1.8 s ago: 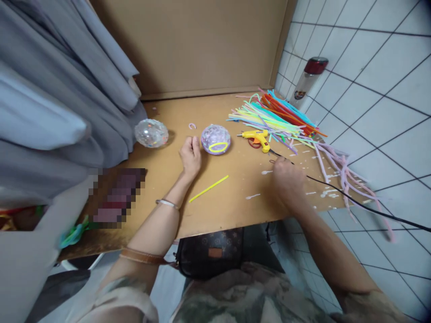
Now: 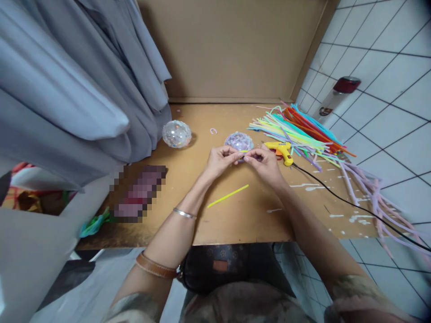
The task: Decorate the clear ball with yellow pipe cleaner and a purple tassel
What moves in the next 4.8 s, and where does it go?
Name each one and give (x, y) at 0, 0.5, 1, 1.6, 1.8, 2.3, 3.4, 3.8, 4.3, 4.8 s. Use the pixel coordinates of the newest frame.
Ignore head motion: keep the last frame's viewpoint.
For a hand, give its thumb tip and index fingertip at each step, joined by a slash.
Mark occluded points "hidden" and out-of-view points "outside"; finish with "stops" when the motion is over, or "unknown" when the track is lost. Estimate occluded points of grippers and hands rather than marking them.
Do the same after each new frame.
purple tassel: (243, 157) (235, 155) (239, 161) (251, 153) (252, 151) (246, 155) (218, 141) (216, 148) (255, 174) (259, 187)
left hand: (246, 153)/(238, 158) (235, 144)/(230, 151) (240, 148)/(234, 155) (251, 157)/(239, 160) (260, 170)/(245, 166) (252, 160)/(239, 162) (219, 147)/(222, 145) (220, 155)/(221, 144) (251, 183)/(257, 177) (260, 190)/(260, 181)
right hand: (244, 157)/(245, 160) (234, 165)/(237, 158) (237, 162)/(238, 160) (248, 154)/(252, 160) (252, 151)/(255, 157) (244, 156)/(247, 156) (275, 158)/(272, 157) stops

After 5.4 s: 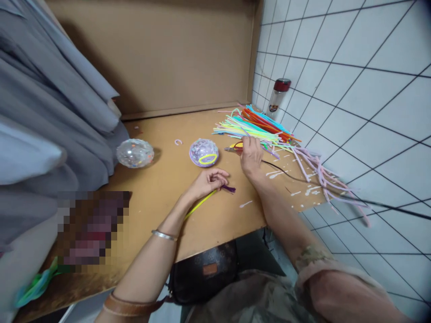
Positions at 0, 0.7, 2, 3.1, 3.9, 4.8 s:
purple tassel: (228, 188) (226, 188) (212, 174) (197, 168) (196, 165) (200, 171)
red-handled scissors: (236, 150) (228, 158) hidden (229, 165) stops
left hand: (229, 185)/(228, 178) (228, 180)/(226, 177) (213, 170)/(210, 171) (205, 170)/(206, 172) (200, 167)/(201, 169) (209, 167)/(206, 170)
right hand: (245, 144)/(241, 142) (232, 160)/(230, 156) unknown

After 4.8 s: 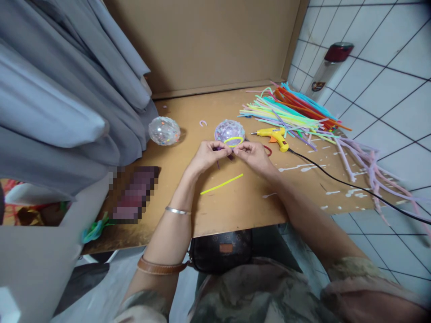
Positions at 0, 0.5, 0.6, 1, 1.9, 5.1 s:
purple tassel: (225, 154) (229, 153) (229, 153) (241, 158) (241, 149) (253, 160)
bunch of red and orange pipe cleaners: (303, 107) (303, 107) (303, 107) (303, 107) (303, 107) (287, 102)
left hand: (235, 151)/(231, 155) (223, 125)/(230, 150) (224, 127)/(230, 150) (244, 153)/(236, 160) (247, 151)/(246, 151) (242, 168)/(245, 170)
right hand: (233, 151)/(235, 156) (235, 144)/(242, 150) (238, 144)/(243, 149) unknown

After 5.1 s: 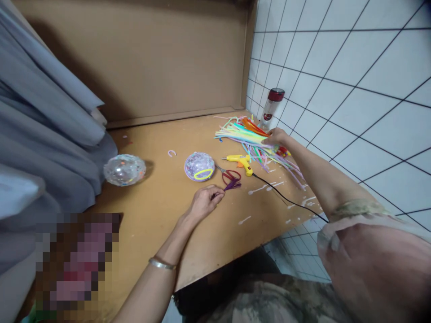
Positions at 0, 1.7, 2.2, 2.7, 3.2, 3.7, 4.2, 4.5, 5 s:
yellow glue gun: (240, 161) (240, 161) (240, 161) (240, 161) (240, 161) (240, 161) (240, 161) (229, 155) (232, 153)
bunch of red and orange pipe cleaners: (255, 127) hidden (243, 121) (241, 125) (244, 131) stops
left hand: (221, 195)/(224, 197) (215, 193)/(216, 195) stops

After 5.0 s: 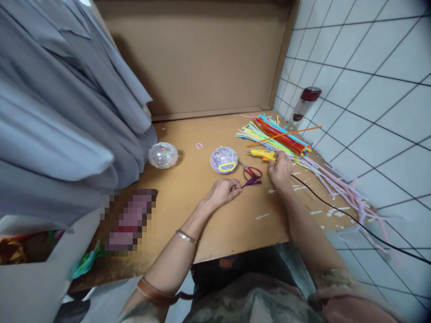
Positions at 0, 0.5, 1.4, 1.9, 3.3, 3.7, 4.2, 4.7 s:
purple tassel: (252, 181) (251, 181) (257, 177) (258, 179) (240, 176) (248, 191) stops
left hand: (240, 190)/(239, 193) (240, 190)/(239, 193) (240, 189)/(239, 191) (243, 186)/(243, 188) (240, 174)/(235, 176) (230, 171)/(229, 170) (200, 157)/(198, 155) (212, 159)/(212, 156)
right hand: (272, 161)/(272, 156) (266, 165)/(266, 163) (276, 162)/(276, 162) (282, 166)/(281, 158) (246, 175)/(250, 180) (249, 177)/(250, 176) (244, 154)/(245, 157) (238, 154)/(234, 161)

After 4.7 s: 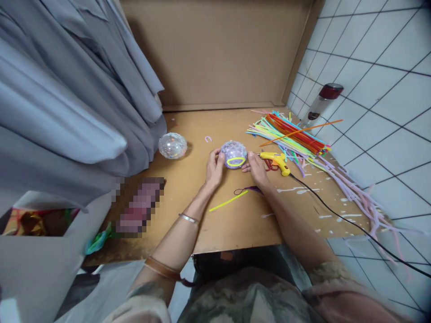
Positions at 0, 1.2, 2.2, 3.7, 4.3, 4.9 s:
purple tassel: (253, 188) (253, 188) (253, 188) (256, 188) (260, 189) (248, 178)
left hand: (222, 153)/(221, 151) (226, 156)/(221, 152) (231, 161)/(222, 149) (252, 177)/(251, 178) (253, 189)/(251, 188) (250, 168)/(244, 174)
right hand: (249, 151)/(243, 157) (247, 154)/(244, 154) (239, 161)/(243, 151) (260, 180)/(259, 185) (252, 167)/(252, 170) (257, 158)/(250, 168)

